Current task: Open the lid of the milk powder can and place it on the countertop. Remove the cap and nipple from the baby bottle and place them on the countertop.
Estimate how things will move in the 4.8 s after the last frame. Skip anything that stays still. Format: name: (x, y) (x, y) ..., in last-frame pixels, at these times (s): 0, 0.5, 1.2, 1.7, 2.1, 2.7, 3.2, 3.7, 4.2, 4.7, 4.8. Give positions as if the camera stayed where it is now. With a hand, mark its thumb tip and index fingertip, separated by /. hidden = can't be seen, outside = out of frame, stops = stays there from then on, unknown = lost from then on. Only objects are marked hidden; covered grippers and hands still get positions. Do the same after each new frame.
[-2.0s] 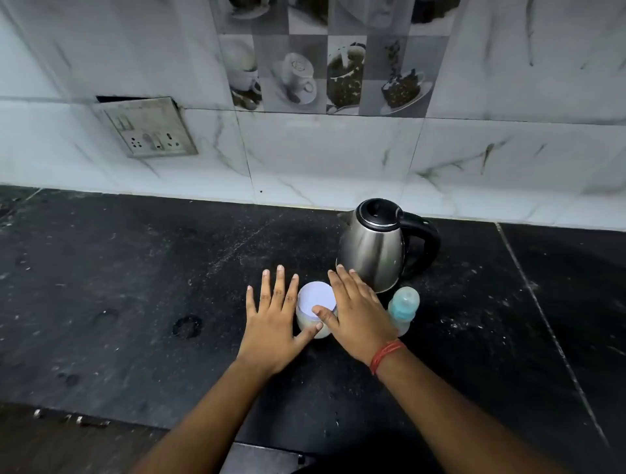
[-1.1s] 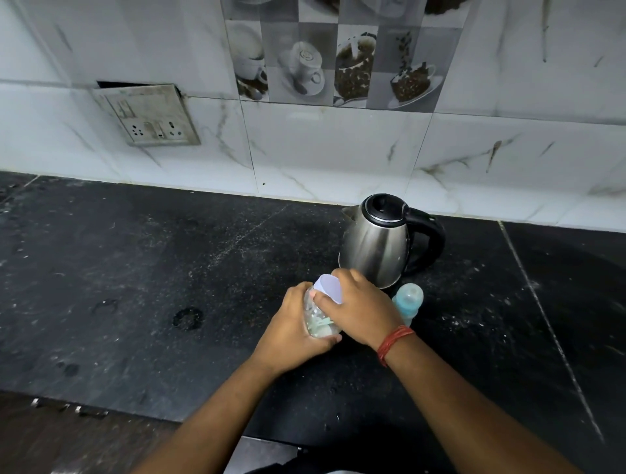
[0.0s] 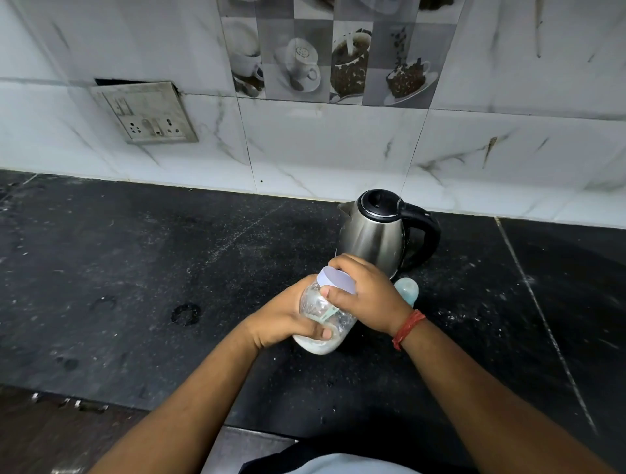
clear jar of milk powder: (326, 318) (328, 312) (328, 307) (329, 306) (328, 302) (326, 294) (293, 286) (293, 302) stops
lavender round jar lid: (337, 280) (339, 276) (339, 273) (340, 270) (339, 268) (345, 251) (349, 280) (344, 314) stops
small mint-green measuring spoon: (327, 315) (330, 305) (326, 303) (328, 300) (328, 296) (331, 285) (295, 276) (294, 292) stops
left hand: (328, 331)/(335, 289) (331, 326)/(334, 280) (333, 326)/(330, 274) (334, 326)/(330, 274) (332, 322)/(328, 270) (331, 319)/(326, 265) (309, 316)/(285, 265) (300, 332)/(287, 287) (298, 336)/(279, 284) (294, 294)/(269, 254) (307, 291)/(285, 245)
right hand: (320, 286)/(328, 278) (346, 292)/(310, 264) (333, 285)/(331, 249) (331, 287)/(337, 244) (341, 286)/(340, 234) (344, 261)/(345, 231) (363, 269)/(350, 270) (357, 299)/(350, 304) (350, 315)/(356, 314) (353, 319)/(355, 306) (363, 321)/(364, 314)

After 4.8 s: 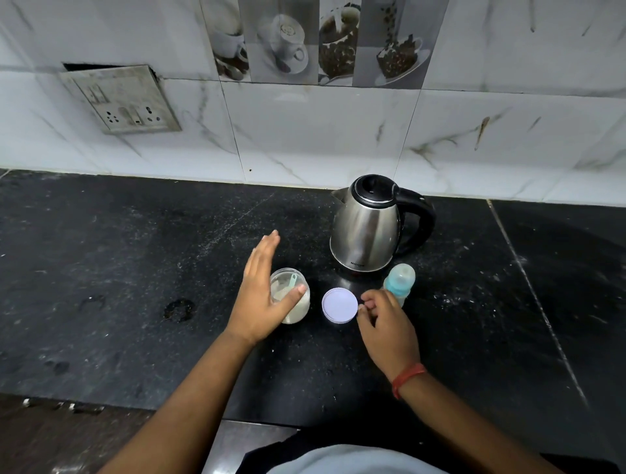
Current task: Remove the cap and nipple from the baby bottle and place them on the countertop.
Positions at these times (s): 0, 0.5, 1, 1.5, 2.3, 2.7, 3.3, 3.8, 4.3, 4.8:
clear baby bottle with blue print: (394, 295) (394, 295) (394, 296) (367, 291) (367, 308) (354, 313) (356, 308) (360, 298) (375, 305) (383, 302)
translucent bottle cap: (402, 276) (402, 276) (402, 268) (380, 261) (391, 280) (427, 265) (432, 313) (444, 313) stops
bottle nipple with blue ring: (398, 285) (398, 285) (396, 279) (370, 271) (377, 293) (359, 282) (356, 281) (364, 274) (386, 280) (394, 265)
left hand: (304, 281)/(279, 235) (368, 308)/(359, 256) (368, 308)/(360, 263) (370, 301)/(363, 258) (383, 316)/(375, 289) (364, 309)/(358, 282) (362, 307)/(355, 275) (365, 306)/(358, 277) (383, 315)/(366, 282) (395, 314)/(382, 281)
right hand: (360, 308)/(361, 301) (389, 308)/(415, 285) (382, 295)/(394, 279) (362, 280)/(363, 272) (372, 273)/(380, 285) (415, 254)/(415, 257) (424, 319)/(430, 297) (377, 280)/(375, 275) (362, 273)/(360, 274) (365, 271)/(370, 266)

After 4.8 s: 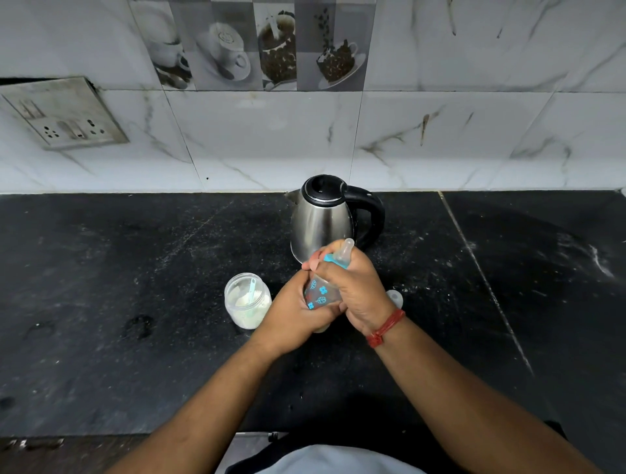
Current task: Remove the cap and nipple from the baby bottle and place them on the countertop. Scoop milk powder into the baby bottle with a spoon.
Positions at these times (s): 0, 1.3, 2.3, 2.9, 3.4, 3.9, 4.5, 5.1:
clear baby bottle with blue print: (322, 295) (309, 292) (311, 295) (310, 285) (334, 297) stops
bottle nipple with blue ring: (338, 259) (318, 254) (323, 256) (363, 267) (365, 299) (362, 306) stops
left hand: (345, 306)/(333, 276) (329, 295)/(323, 273) (328, 302)/(323, 278) (328, 297)/(316, 266) (344, 308)/(335, 284) (343, 312)/(331, 286) (341, 306)/(318, 265) (288, 286)/(260, 241)
right hand: (311, 268)/(317, 262) (320, 264)/(326, 238) (321, 263)/(323, 238) (352, 279)/(361, 258) (362, 312)/(370, 275) (359, 317)/(366, 281) (361, 306)/(373, 273) (311, 290)/(316, 252)

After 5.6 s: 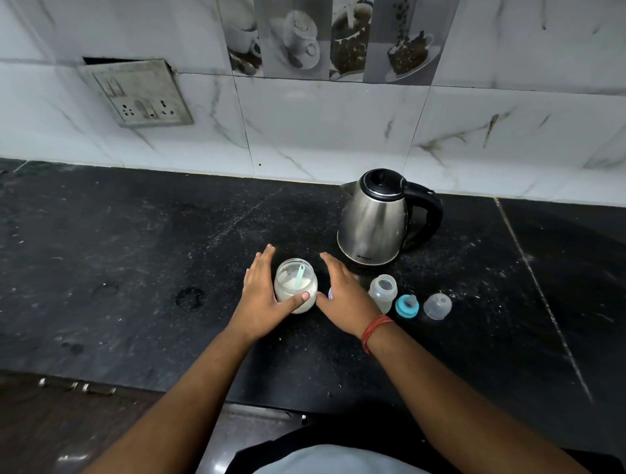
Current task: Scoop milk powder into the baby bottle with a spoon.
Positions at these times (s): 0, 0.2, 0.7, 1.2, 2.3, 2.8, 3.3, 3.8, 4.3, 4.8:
clear jar of milk powder: (295, 286) (295, 285) (299, 281) (324, 279) (338, 274) (335, 274) (324, 275) (299, 282) (296, 287) (296, 287)
small mint-green measuring spoon: (299, 275) (300, 275) (303, 272) (323, 280) (339, 279) (339, 280) (331, 273) (324, 271) (311, 286) (307, 283)
left hand: (308, 293)/(270, 245) (310, 304)/(278, 258) (313, 305)/(295, 258) (336, 301)/(326, 253) (354, 299)/(334, 249) (350, 297)/(330, 249) (338, 297)/(315, 250) (314, 300)/(295, 262) (311, 305)/(291, 266) (312, 305)/(289, 265)
right hand: (318, 293)/(323, 253) (313, 302)/(320, 263) (328, 303)/(310, 271) (334, 275)/(326, 260) (345, 285)/(345, 268) (342, 276)/(344, 278) (351, 268)/(350, 273) (338, 264)/(337, 270) (316, 282)/(317, 288) (314, 283)/(313, 288)

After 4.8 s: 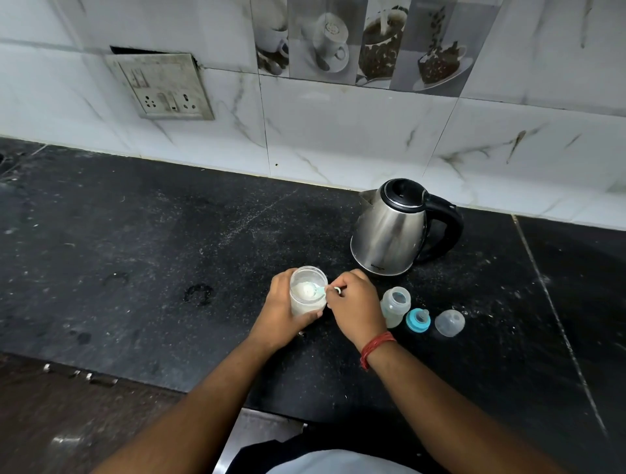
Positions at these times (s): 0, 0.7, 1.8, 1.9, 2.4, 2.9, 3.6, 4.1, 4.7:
clear baby bottle with blue print: (394, 307) (394, 307) (401, 308) (401, 307) (400, 289) (384, 278) (380, 272) (385, 272) (389, 281)
small mint-green measuring spoon: (320, 290) (338, 277) (447, 284) (446, 284) (434, 274) (408, 270) (399, 268) (404, 269) (417, 261)
left hand: (323, 313)/(303, 270) (319, 294)/(290, 246) (401, 322)/(382, 279) (401, 321)/(388, 280) (402, 304)/(397, 274) (387, 292)/(383, 258) (387, 285)/(381, 254) (394, 286)/(385, 254) (393, 293)/(391, 265)
right hand: (328, 291)/(327, 296) (355, 279)/(352, 284) (471, 292)/(464, 297) (469, 291)/(463, 296) (457, 282)/(453, 286) (429, 273)/(427, 278) (407, 269)/(412, 274) (413, 271)/(417, 273) (443, 267)/(440, 270)

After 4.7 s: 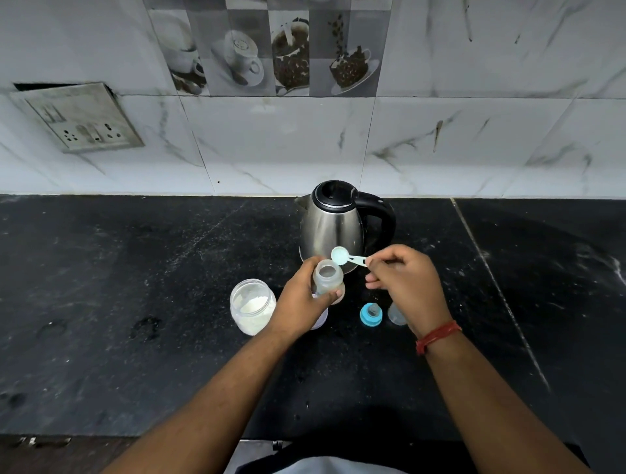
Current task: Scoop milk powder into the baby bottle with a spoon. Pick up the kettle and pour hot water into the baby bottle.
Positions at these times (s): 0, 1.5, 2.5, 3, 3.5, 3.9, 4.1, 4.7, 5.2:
clear baby bottle with blue print: (329, 282) (345, 301) (345, 301) (345, 301) (345, 301) (345, 301) (346, 300) (340, 289) (308, 260)
small mint-green measuring spoon: (350, 258) (316, 251) (258, 300) (255, 300) stops
steel electric kettle with black handle: (335, 227) (335, 227) (335, 227) (335, 227) (335, 227) (335, 227) (335, 227) (334, 229) (343, 208)
left hand: (337, 293)/(331, 265) (282, 271)/(277, 244) (220, 294)/(201, 260) (257, 280)/(235, 238) (328, 292)/(315, 249) (354, 309)/(341, 267) (355, 311)/(345, 284) (347, 300)/(341, 277) (321, 268)/(308, 244)
right hand: (372, 261)/(369, 264) (333, 254)/(331, 258) (255, 285)/(253, 285) (278, 281)/(281, 270) (370, 269)/(374, 254) (385, 256)/(406, 225) (385, 235)/(407, 206) (371, 232)/(371, 217) (383, 217)/(388, 197)

